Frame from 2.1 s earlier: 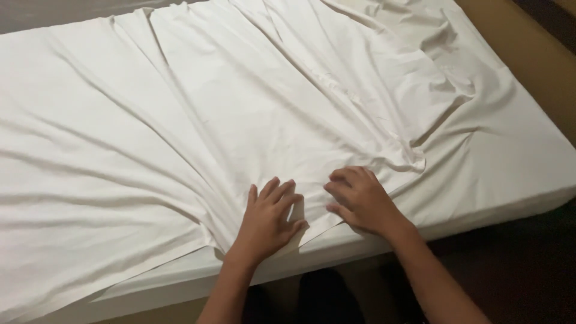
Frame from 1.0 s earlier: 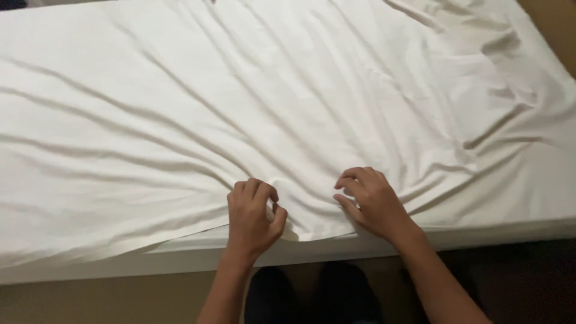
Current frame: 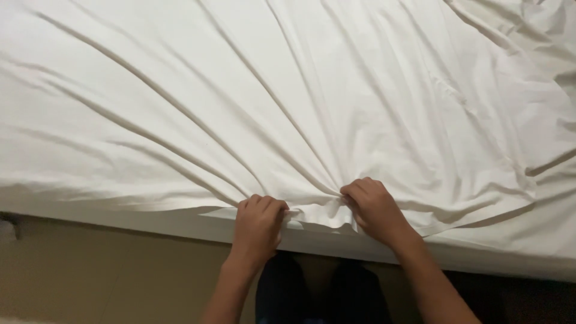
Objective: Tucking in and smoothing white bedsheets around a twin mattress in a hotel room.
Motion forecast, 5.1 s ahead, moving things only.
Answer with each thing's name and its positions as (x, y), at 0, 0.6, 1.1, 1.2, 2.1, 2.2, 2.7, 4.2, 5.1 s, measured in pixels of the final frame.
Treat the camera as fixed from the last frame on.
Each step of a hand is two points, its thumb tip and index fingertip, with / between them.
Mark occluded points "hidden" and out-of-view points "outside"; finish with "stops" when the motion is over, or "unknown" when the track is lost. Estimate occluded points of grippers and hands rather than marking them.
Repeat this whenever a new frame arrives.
white flat bedsheet: (265, 95) (255, 105) (243, 111) (237, 111) (234, 119) (238, 114) (255, 115) (299, 106) (323, 115)
left hand: (282, 213)/(284, 210) (270, 227)/(271, 215) (210, 224)/(207, 217) (205, 223)/(202, 222) (245, 237)/(238, 221) (266, 232)/(259, 215) (299, 233)/(293, 228) (372, 212)/(375, 205) (411, 225)/(418, 210)
right hand: (345, 200)/(344, 194) (328, 211)/(334, 195) (260, 228)/(263, 224) (259, 226)/(263, 224) (304, 230)/(299, 219) (332, 225)/(327, 214) (357, 224)/(357, 217) (431, 198)/(436, 196) (526, 226)/(523, 213)

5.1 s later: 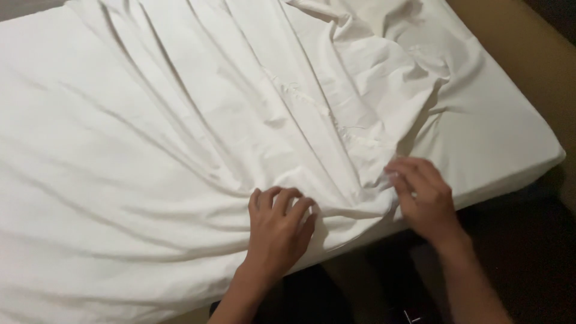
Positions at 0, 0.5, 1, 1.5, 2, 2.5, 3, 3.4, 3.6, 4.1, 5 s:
white flat bedsheet: (184, 144) (198, 131) (216, 121) (222, 112) (231, 101) (242, 91) (250, 90) (250, 94) (255, 97) (255, 101) (223, 97)
left hand: (312, 217)/(311, 201) (352, 160)/(364, 140) (378, 160)/(379, 155) (381, 152)/(389, 139) (380, 116)/(391, 100) (395, 124)/(406, 107) (401, 119)/(412, 101) (406, 114)/(407, 112) (424, 121)/(426, 120) (436, 127)/(438, 125) (367, 154)/(364, 131)
right hand: (395, 176)/(390, 168) (411, 143)/(402, 136) (441, 155)/(427, 148) (448, 158)/(436, 143) (432, 122)/(442, 114) (412, 115)/(423, 97) (480, 138)/(488, 126) (462, 126)/(467, 121) (489, 128)/(493, 125) (491, 139)/(498, 135) (419, 151)/(425, 141)

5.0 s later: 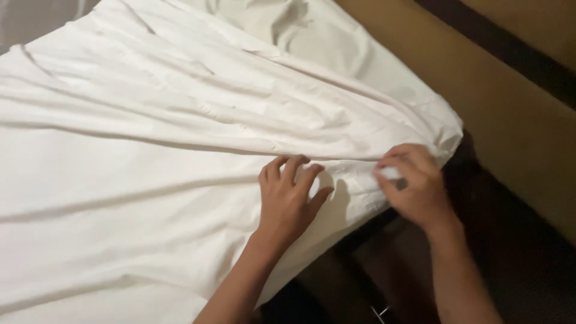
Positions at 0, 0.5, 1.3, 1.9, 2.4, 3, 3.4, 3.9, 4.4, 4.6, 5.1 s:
white flat bedsheet: (157, 162) (159, 157) (139, 184) (97, 209) (68, 220) (10, 258) outside outside outside outside outside
left hand: (328, 191)/(321, 170) (334, 217)/(328, 215) (278, 259)/(265, 246) (207, 292)/(201, 290) (197, 310)/(185, 303) outside outside outside outside outside outside
right hand: (378, 177)/(382, 168) (359, 204)/(362, 200) (332, 223)/(331, 211) (270, 259)/(268, 255) (262, 273)/(261, 266) outside/(162, 314) outside outside outside outside outside

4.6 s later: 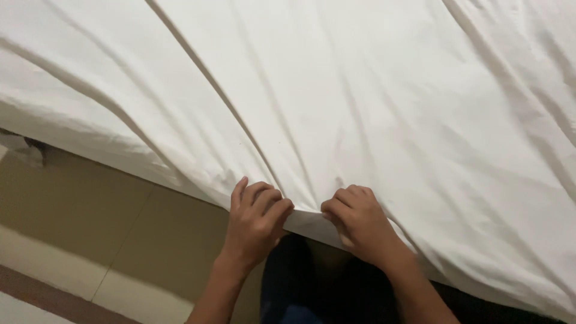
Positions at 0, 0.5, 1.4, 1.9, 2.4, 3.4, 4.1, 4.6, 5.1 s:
white flat bedsheet: (320, 103) (301, 113) (282, 124) (287, 125) (304, 136) (387, 88) (489, 84) outside outside
left hand: (287, 209)/(287, 206) (243, 203)/(246, 187) (199, 196)/(200, 185) (184, 214)/(182, 203) (283, 203)/(282, 180) (437, 195)/(435, 152) (564, 216)/outside outside outside
right hand: (328, 217)/(326, 213) (277, 226)/(275, 200) (233, 229)/(236, 206) (239, 222)/(241, 219) (352, 201)/(355, 174) (469, 192)/(502, 158) outside outside outside

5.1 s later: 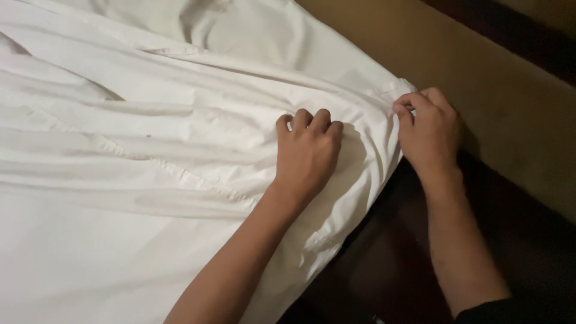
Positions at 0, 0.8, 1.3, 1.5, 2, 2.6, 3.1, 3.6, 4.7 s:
white flat bedsheet: (148, 162) (169, 155) (188, 154) (183, 156) (169, 162) (101, 200) (25, 252) outside outside
left hand: (329, 138)/(332, 133) (361, 128)/(365, 122) (369, 104)/(374, 94) (356, 113)/(359, 113) (362, 122)/(368, 112) (254, 201)/(241, 174) (213, 251)/(183, 220) (178, 299)/(156, 271) outside
right hand: (397, 106)/(401, 104) (466, 102)/(471, 101) (431, 108)/(433, 89) (422, 109)/(426, 107) (429, 108)/(436, 104) (293, 172)/(285, 153) (228, 241)/(215, 197) (200, 267)/(193, 218) outside

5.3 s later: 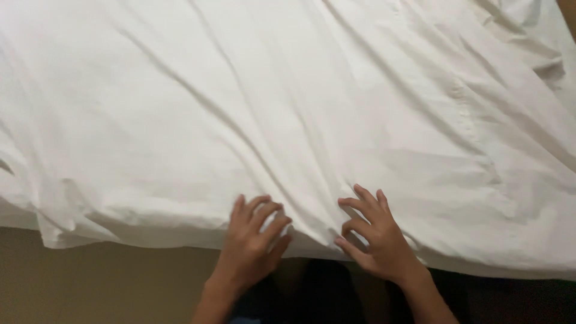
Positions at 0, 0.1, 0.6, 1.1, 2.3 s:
white flat bedsheet: (279, 117) (276, 116) (239, 115) (215, 114) (203, 113)
left hand: (288, 237)/(287, 222) (264, 231)/(262, 217) (244, 232)/(236, 228) (193, 223)/(191, 217) (202, 187)/(177, 154)
right hand: (338, 242)/(348, 235) (321, 246)/(327, 228) (278, 233)/(281, 227) (237, 225)/(240, 218) (255, 167)/(251, 133)

